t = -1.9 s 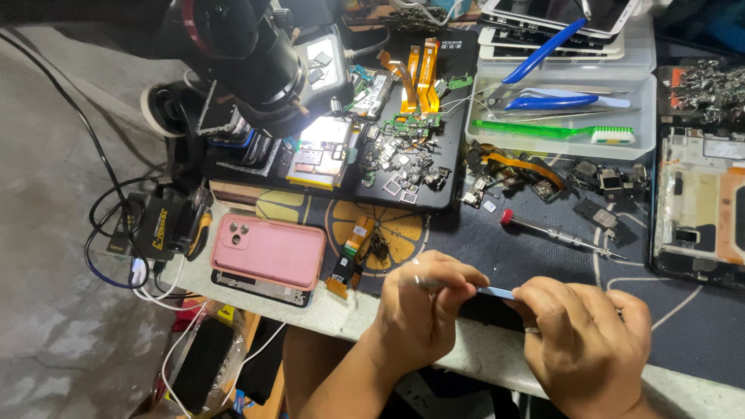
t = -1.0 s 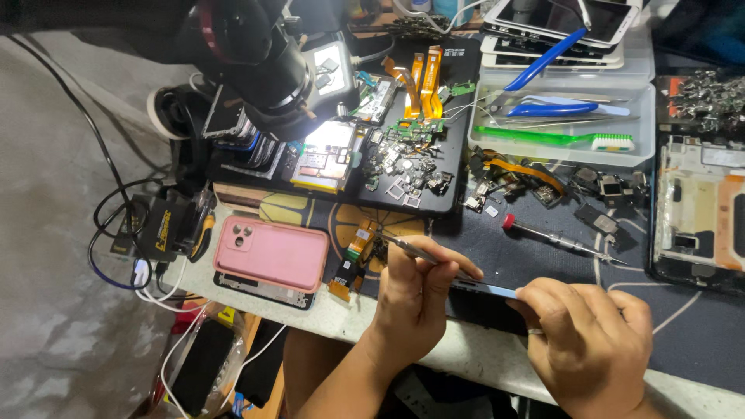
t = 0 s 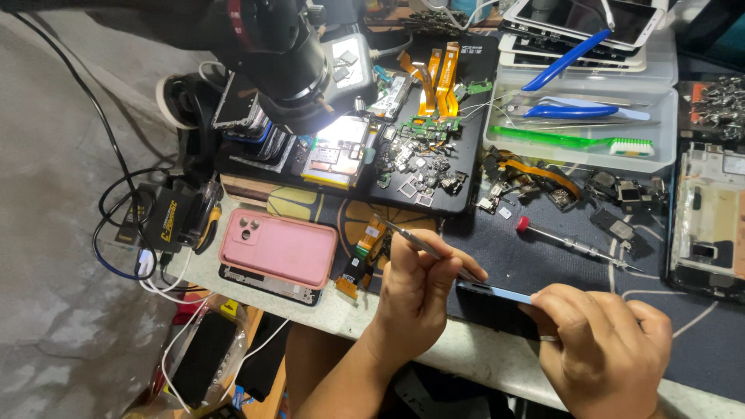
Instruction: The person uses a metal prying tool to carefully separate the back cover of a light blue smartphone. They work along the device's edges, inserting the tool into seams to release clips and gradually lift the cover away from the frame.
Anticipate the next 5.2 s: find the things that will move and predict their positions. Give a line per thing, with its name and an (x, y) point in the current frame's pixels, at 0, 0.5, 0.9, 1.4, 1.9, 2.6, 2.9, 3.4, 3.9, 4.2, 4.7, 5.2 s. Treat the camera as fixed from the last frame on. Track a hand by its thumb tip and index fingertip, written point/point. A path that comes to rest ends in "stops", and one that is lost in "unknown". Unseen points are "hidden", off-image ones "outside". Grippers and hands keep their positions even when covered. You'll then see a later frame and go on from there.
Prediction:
light blue smartphone: (510, 303) (512, 302) (514, 302) (538, 302) (538, 303) (536, 301) (538, 300) (536, 298) (501, 295) stops
metal prying tool: (428, 249) (438, 258) (443, 246) (429, 282) (440, 274) (443, 273) (431, 263) (422, 262) (451, 223) (439, 267) (435, 251) (425, 277)
left hand: (455, 259)/(444, 250) (466, 268)/(449, 262) (467, 256)/(450, 246) (466, 284)/(451, 275) (467, 279)/(454, 270) (469, 278)/(456, 269) (463, 272)/(445, 262) (455, 270)/(438, 262) (471, 243)/(455, 236) (460, 268)/(442, 262) (463, 260)/(440, 252) (461, 276)/(445, 267)
right hand: (545, 304)/(549, 295) (552, 313)/(549, 296) (549, 311)/(551, 292) (510, 302)/(511, 283) (519, 304)/(514, 288) (514, 300)/(518, 290) (516, 302)/(516, 288) stops

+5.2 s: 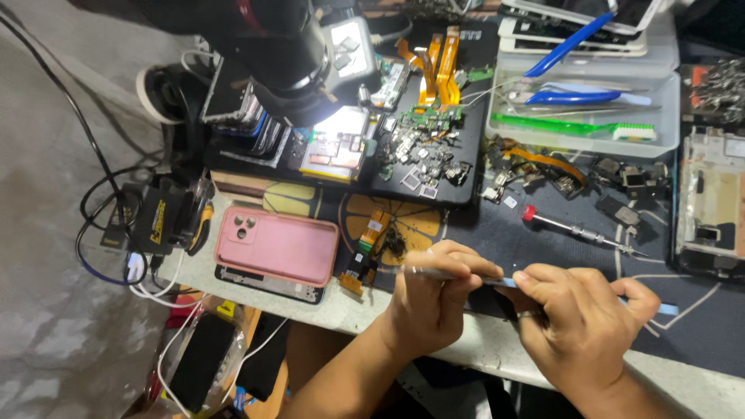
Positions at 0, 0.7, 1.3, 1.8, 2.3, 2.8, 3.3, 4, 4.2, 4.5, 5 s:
metal prying tool: (438, 274) (452, 241) (447, 254) (437, 293) (452, 244) (459, 224) (447, 262) (464, 223) (467, 224) (472, 224) (484, 217)
left hand: (474, 271)/(459, 262) (481, 251)/(465, 242) (484, 267)/(468, 253) (495, 280)/(474, 272) (488, 256)/(469, 242) (487, 245)/(468, 226) (492, 268)/(471, 254) (492, 248)/(476, 229) (493, 252)/(479, 232) (494, 251)/(480, 230) (507, 243)/(492, 225)

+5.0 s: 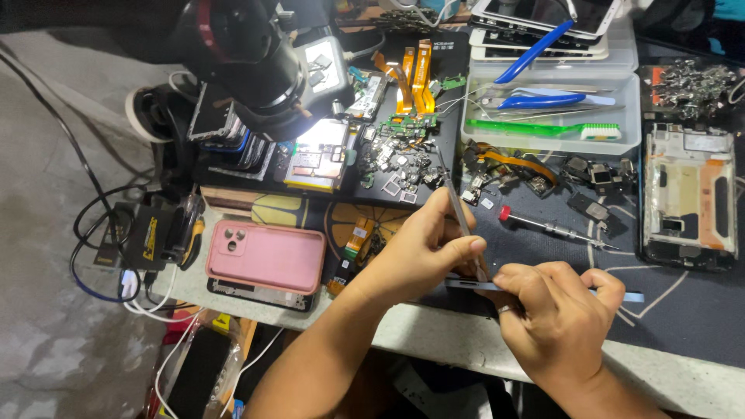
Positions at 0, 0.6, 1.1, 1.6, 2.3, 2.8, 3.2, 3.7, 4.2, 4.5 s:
light blue smartphone: (487, 286) (492, 286) (526, 275) (536, 270) (543, 277) (540, 275) (546, 273) (536, 281) (526, 279) (529, 282)
metal prying tool: (460, 216) (476, 210) (517, 195) (519, 199) (524, 206) (516, 198) (502, 203) (505, 209) (507, 212) (512, 209)
left hand: (482, 241)/(467, 224) (491, 246)/(483, 227) (535, 225)/(531, 207) (533, 221)/(529, 210) (539, 232)/(538, 219) (532, 234)/(526, 217) (518, 228)/(512, 209) (518, 228)/(513, 204) (518, 230)/(515, 207) (524, 235)/(519, 207)
right hand: (506, 294)/(508, 280) (505, 292)/(507, 278) (519, 279)/(547, 270) (531, 278)/(552, 263) (528, 281)/(550, 271) (528, 282)/(550, 268) (560, 283)/(567, 256) (562, 294)/(564, 272) (537, 289)/(546, 272) (541, 287)/(549, 278)

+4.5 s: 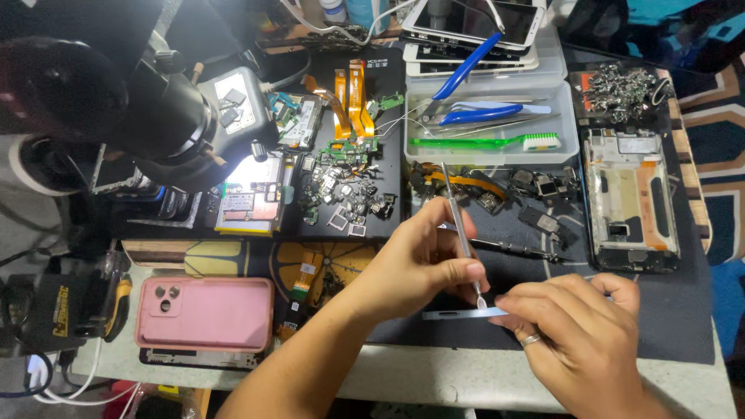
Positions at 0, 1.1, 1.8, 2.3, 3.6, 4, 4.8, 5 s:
light blue smartphone: (489, 313) (474, 316) (480, 316) (486, 327) (493, 308) (488, 313) (479, 320) (471, 332)
metal prying tool: (463, 236) (464, 241) (468, 242) (472, 245) (459, 238) (463, 243) (465, 245) (474, 251)
left hand: (478, 264)/(470, 233) (477, 261)/(475, 232) (480, 262)/(476, 237) (486, 276)/(483, 246) (469, 257)/(464, 231) (475, 264)/(467, 234) (477, 268)/(472, 242) (481, 279)/(479, 248)
right hand: (502, 316)/(508, 308) (488, 324)/(493, 305) (493, 319)/(500, 304) (503, 328)/(504, 318) (521, 315)/(527, 296) (518, 317)/(524, 302) (503, 323)/(513, 307) (499, 330)/(508, 316)

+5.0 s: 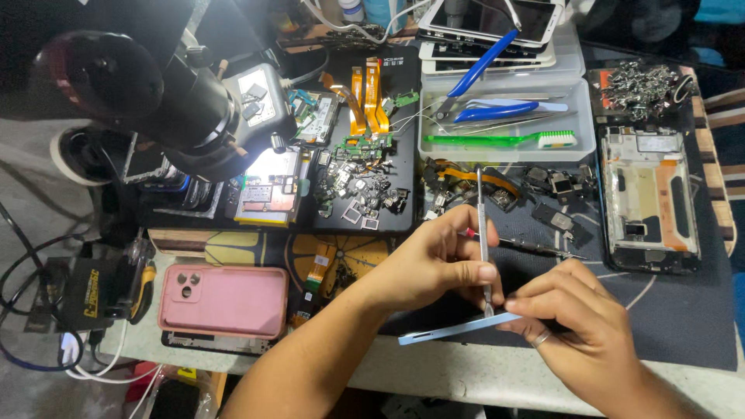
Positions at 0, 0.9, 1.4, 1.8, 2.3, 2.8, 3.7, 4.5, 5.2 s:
light blue smartphone: (480, 324) (492, 308) (492, 317) (486, 315) (483, 328) (488, 307) (487, 316) (482, 324) (478, 320)
metal prying tool: (484, 243) (475, 234) (478, 241) (477, 239) (484, 244) (469, 237) (466, 245) (471, 244) (472, 240)
left hand: (491, 271)/(490, 241) (489, 261)/(481, 231) (494, 277)/(482, 246) (490, 264)/(481, 235) (493, 271)/(490, 244) (485, 260)/(472, 230) (487, 268)/(469, 241) (492, 274)/(477, 246) (490, 266)/(478, 242)
right hand: (509, 323)/(518, 309) (508, 314)/(550, 273) (507, 320)/(536, 298) (504, 321)/(535, 296) (503, 326)/(527, 298) (505, 314)/(539, 290) (505, 320)/(540, 297) (501, 325)/(530, 299) (498, 324)/(523, 291)

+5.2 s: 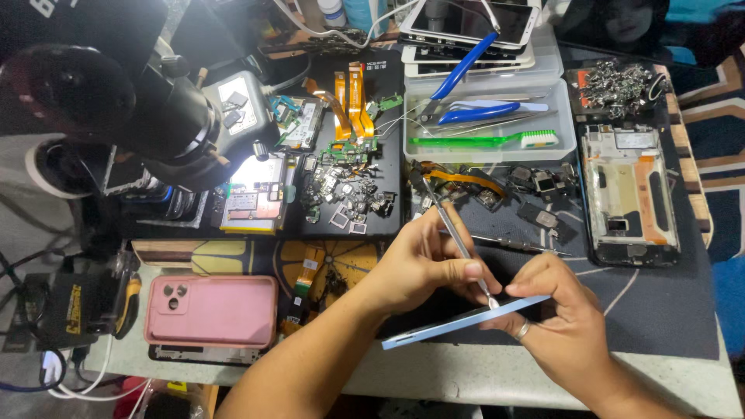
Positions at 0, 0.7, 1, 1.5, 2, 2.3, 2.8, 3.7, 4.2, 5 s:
light blue smartphone: (468, 321) (470, 342) (472, 355) (471, 362) (455, 321) (454, 315) (466, 296) (465, 299) (460, 297) (459, 294)
metal prying tool: (459, 242) (461, 247) (451, 271) (389, 345) outside outside (467, 395) (455, 393) (444, 398) (448, 389)
left hand: (478, 267)/(465, 244) (480, 278)/(468, 249) (466, 295)/(450, 265) (423, 339)/(393, 334) (483, 372)/(449, 393) (489, 376)/(482, 385) (481, 347)/(478, 351) (472, 335)/(455, 366) (469, 338)/(449, 364) (459, 334)/(453, 358)
right hand: (488, 325)/(511, 291) (491, 333)/(514, 293) (496, 336)/(512, 277) (473, 369)/(465, 290) (487, 348)/(459, 283) (513, 331)/(453, 286) (505, 313)/(501, 287) (492, 299)/(500, 294) (488, 302)/(502, 297) (482, 297)/(484, 296)

